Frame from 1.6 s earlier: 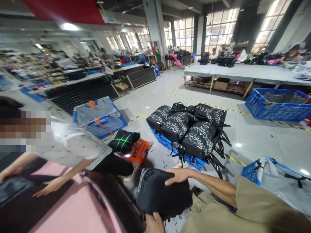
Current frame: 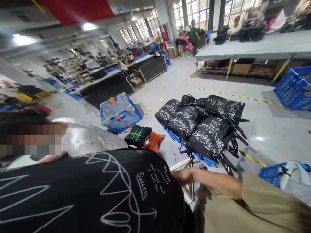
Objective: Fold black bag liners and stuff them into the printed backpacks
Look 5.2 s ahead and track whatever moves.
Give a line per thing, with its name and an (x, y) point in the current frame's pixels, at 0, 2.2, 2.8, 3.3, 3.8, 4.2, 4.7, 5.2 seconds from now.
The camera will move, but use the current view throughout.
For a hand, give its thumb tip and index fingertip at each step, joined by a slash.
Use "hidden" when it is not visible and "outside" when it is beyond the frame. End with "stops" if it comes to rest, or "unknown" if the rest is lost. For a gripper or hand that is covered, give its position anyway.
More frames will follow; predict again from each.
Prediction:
black backpack with white print: hidden (204, 135) (187, 140) stops

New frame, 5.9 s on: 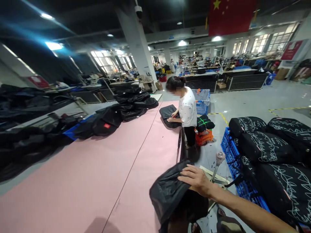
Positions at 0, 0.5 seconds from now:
black printed backpack with red-labelled lining: (177, 194) (227, 166)
left hand: (181, 221)/(187, 211) (217, 179)/(216, 163)
right hand: (183, 185)/(176, 178) (241, 166)/(236, 161)

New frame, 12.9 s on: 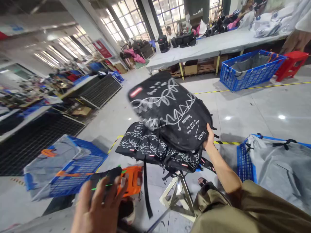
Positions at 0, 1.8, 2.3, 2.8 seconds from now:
black printed backpack with red-labelled lining: (173, 111) outside hidden hidden

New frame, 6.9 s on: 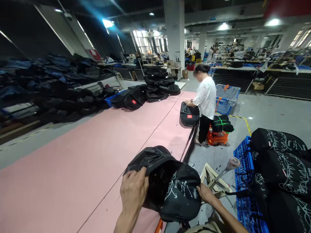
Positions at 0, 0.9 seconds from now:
black printed backpack with dark lining: (163, 183) (179, 189)
left hand: (146, 174)/(147, 175) (164, 190)/(174, 181)

